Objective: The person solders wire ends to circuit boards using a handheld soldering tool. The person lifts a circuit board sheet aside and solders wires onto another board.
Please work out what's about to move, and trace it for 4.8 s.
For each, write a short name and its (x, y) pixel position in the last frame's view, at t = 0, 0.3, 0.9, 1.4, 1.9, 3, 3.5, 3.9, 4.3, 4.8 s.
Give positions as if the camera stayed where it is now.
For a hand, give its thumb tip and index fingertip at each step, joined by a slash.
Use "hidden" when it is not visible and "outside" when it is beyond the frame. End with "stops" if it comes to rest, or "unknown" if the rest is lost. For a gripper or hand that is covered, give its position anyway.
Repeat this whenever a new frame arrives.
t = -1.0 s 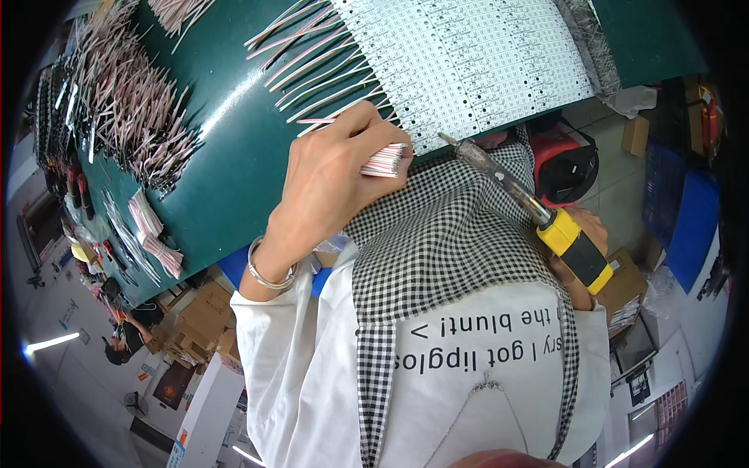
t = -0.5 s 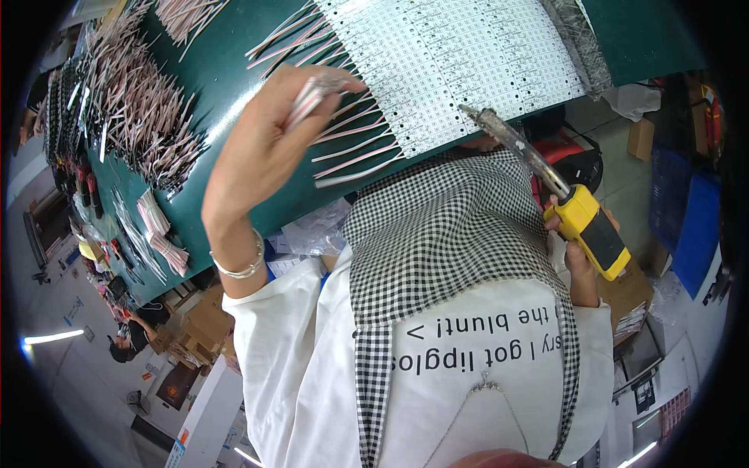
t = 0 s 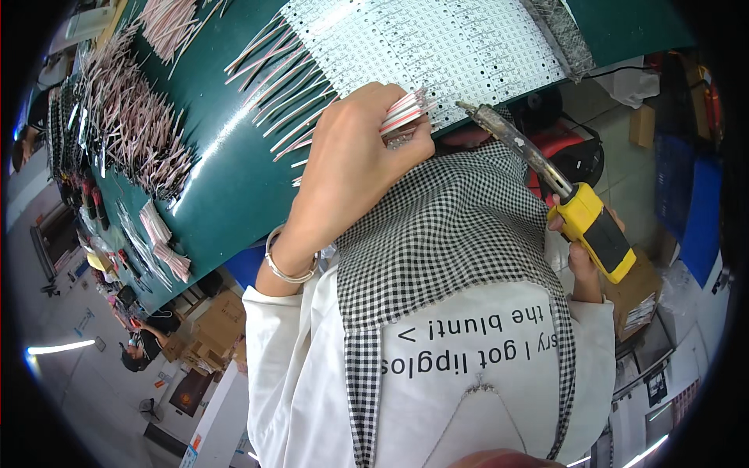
yellow and black soldering gun: (570, 201) (563, 207) (552, 206) (562, 209) (557, 210) (606, 209) (554, 193) stops
bundle of red and white wires: (403, 113) (410, 110) (412, 110) (420, 113) (423, 115) (404, 109) (394, 111) stops
left hand: (423, 130)/(405, 119) (426, 127)/(402, 117) (432, 123)/(404, 116) (437, 125)/(421, 114) (436, 129)/(427, 113) (421, 123)/(403, 116) (410, 124)/(386, 122) (410, 122)/(386, 123) (406, 125)/(388, 120) (412, 122)/(387, 117)
right hand: (559, 244)/(567, 211) (550, 249)/(564, 211) (538, 245)/(559, 200) (544, 249)/(565, 205) (541, 246)/(562, 205) (597, 252)/(591, 215) (543, 243)/(556, 206) stops

